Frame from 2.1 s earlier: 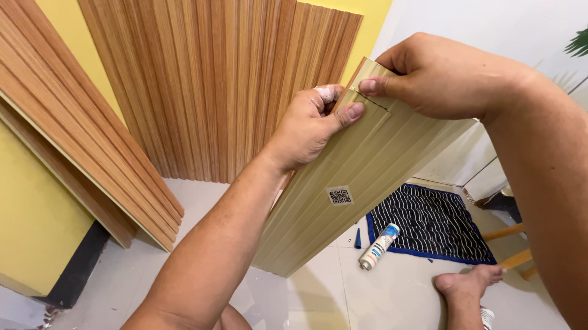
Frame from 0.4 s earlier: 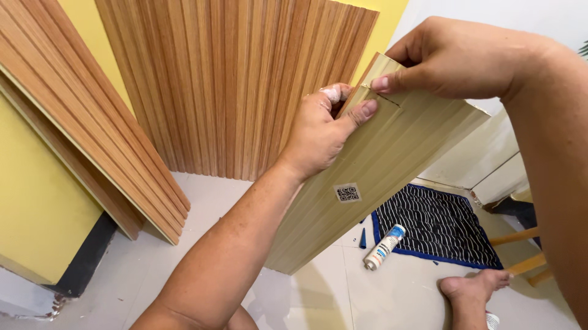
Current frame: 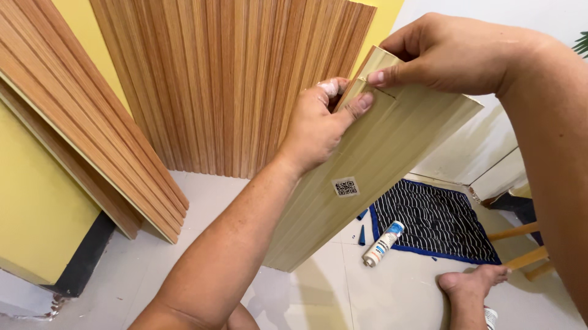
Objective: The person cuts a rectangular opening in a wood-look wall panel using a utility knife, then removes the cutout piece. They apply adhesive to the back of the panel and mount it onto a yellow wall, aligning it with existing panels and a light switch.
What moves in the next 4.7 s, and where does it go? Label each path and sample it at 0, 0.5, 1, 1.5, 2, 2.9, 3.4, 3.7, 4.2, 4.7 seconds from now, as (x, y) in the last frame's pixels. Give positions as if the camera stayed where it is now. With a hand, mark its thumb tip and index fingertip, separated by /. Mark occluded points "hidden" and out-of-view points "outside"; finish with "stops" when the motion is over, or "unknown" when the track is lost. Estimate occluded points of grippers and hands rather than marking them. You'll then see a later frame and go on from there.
left hand: (369, 97)/(369, 97) (373, 95)/(372, 93) (375, 99)/(380, 94) (375, 107)/(374, 95) (379, 115)/(381, 107) (356, 97)/(358, 87) (360, 97)/(361, 97) (366, 92)/(362, 91) (363, 100)/(362, 99) (351, 90)/(347, 90)
right hand: (377, 80)/(373, 77) (368, 82)/(372, 88) (370, 84)/(376, 92) (379, 81)/(374, 81) (383, 93)/(374, 92) (377, 92)/(384, 69) (377, 90)/(385, 64) (378, 88)/(387, 79) (371, 93)/(375, 91) (363, 90)/(368, 67)

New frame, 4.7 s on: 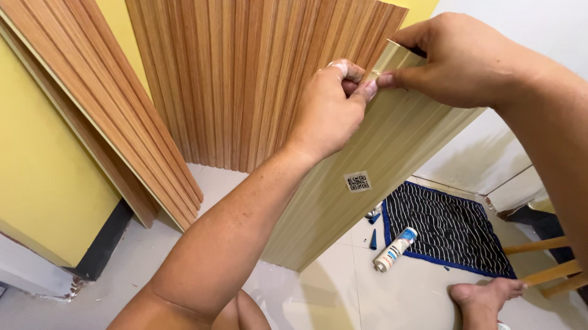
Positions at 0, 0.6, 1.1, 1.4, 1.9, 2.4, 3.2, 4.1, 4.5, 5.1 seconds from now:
wood-look wall panel with QR sticker: (362, 169) (365, 166) (364, 168) (363, 168) (362, 165) (360, 165) (346, 184) (349, 205) (343, 207) (312, 190)
left hand: (373, 82)/(368, 82) (368, 93)/(361, 85) (383, 103)/(374, 89) (373, 97)/(356, 67) (381, 97)/(366, 85) (389, 93)/(380, 94) (361, 94)/(361, 100) (317, 80)/(330, 104) (314, 88)/(329, 109) (241, 127)/(257, 133)
right hand: (385, 84)/(392, 60) (392, 87)/(394, 59) (397, 103)/(399, 52) (398, 103)/(398, 54) (398, 94)/(407, 63) (394, 88)/(391, 61) (409, 78)/(459, 32) (362, 143)/(359, 128) (355, 148)/(355, 130) (320, 161)/(324, 167)

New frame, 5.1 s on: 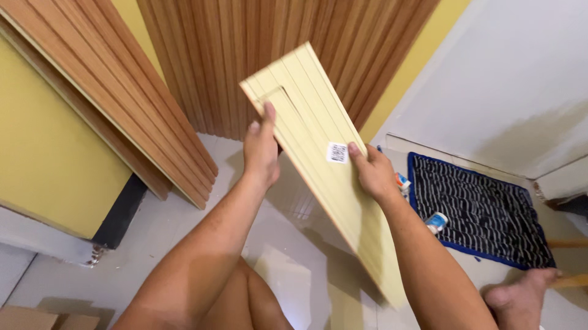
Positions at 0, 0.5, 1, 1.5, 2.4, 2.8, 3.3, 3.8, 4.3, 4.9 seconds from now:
wood-look wall panel with QR sticker: (342, 179) (352, 223) (356, 239) (360, 243) stops
yellow utility knife: hidden (249, 217) (261, 199) (292, 214) (308, 216) stops
left hand: (265, 109)/(283, 114) (255, 221)/(239, 205) (265, 202)/(261, 208) (285, 222)/(289, 206) (300, 225)/(307, 211) (300, 227)/(308, 210) (300, 227)/(307, 213) (303, 227)/(307, 213) (310, 221)/(305, 224) (303, 224)/(305, 215)
right hand: (352, 146)/(356, 152) (329, 183)/(345, 197) (334, 203)/(351, 208) (337, 209)/(349, 206) (329, 213)/(342, 202) (329, 214)/(342, 203) (328, 214)/(341, 203) (323, 214)/(340, 202) stops

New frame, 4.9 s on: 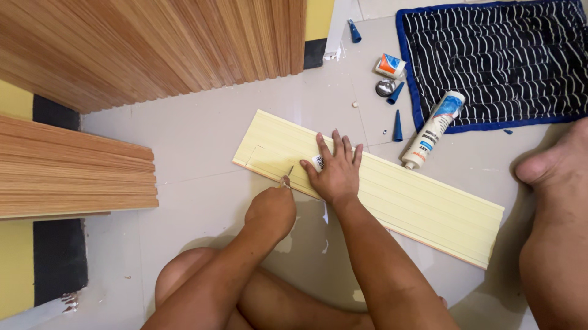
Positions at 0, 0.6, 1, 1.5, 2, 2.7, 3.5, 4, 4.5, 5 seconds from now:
wood-look wall panel with QR sticker: (367, 187) (370, 189) (369, 187) (366, 187) (368, 189) (366, 188) (367, 189) (367, 188) (361, 187) (317, 160)
yellow utility knife: (284, 184) (283, 191) (285, 183) (280, 198) (278, 200) (277, 203) (276, 204) (275, 202) (196, 191) (198, 182)
left hand: (282, 196)/(281, 176) (279, 209)/(280, 183) (283, 185)/(285, 191) (277, 216)/(278, 189) (275, 220)/(276, 192) (274, 222)/(274, 196) (271, 219)/(270, 199) (267, 223)/(270, 198) (201, 209)/(182, 193) (202, 185)/(195, 188)
right hand: (302, 162)/(320, 135) (301, 164)/(318, 135) (300, 164)/(318, 137) (301, 165)/(319, 138) (300, 164)/(319, 136) (299, 165)/(317, 137) (299, 166)/(316, 138) (299, 165)/(316, 137) (295, 165)/(319, 140) (263, 119)/(287, 113)

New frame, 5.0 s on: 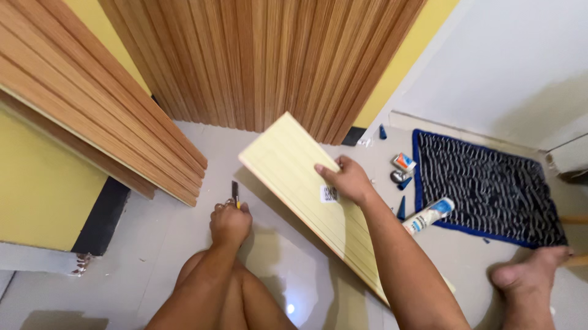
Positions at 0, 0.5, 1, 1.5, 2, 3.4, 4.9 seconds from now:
wood-look wall panel with QR sticker: (345, 211) (398, 170) (431, 203) (439, 179) (429, 179) (406, 164) (398, 161)
yellow utility knife: (237, 204) (188, 276) stops
small rectangular panel cutout: hidden hidden (471, 85) (470, 57) (451, 65) (403, 48) (378, 83)
left hand: (244, 205)/(234, 207) (377, 24)/(382, 43) (509, 31)/(472, 70) outside/(445, 24) outside/(427, 37) (415, 14)/(400, 22) (382, 51)/(399, 55)
right hand: (317, 168)/(331, 171) (450, 127)/(448, 113) (587, 105)/outside outside (579, 63)/outside (507, 90)/(506, 63) (480, 130)/(466, 106)

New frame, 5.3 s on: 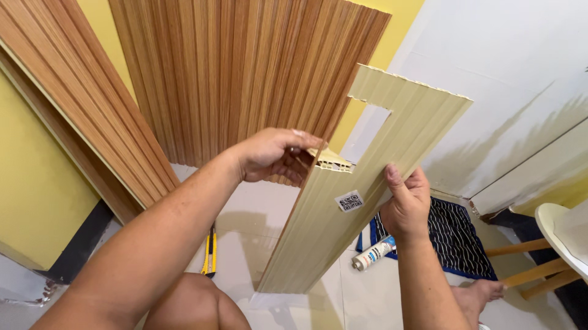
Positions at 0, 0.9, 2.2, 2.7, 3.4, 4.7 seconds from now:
wood-look wall panel with QR sticker: (347, 194) (375, 219) (373, 222) (359, 219) (352, 208) (359, 217)
small rectangular panel cutout: (331, 159) (380, 169) (428, 157) (379, 167) (383, 138) (358, 137)
left hand: (313, 139)/(323, 151) (373, 148)/(380, 120) (451, 171)/(429, 132) (367, 181)/(363, 164) (386, 133)/(371, 114) (356, 143)/(348, 130)
right hand: (394, 169)/(388, 155) (425, 171)/(400, 174) (405, 182)/(406, 179) (383, 166)/(383, 163) (381, 163)/(379, 159) (370, 152)/(371, 141)

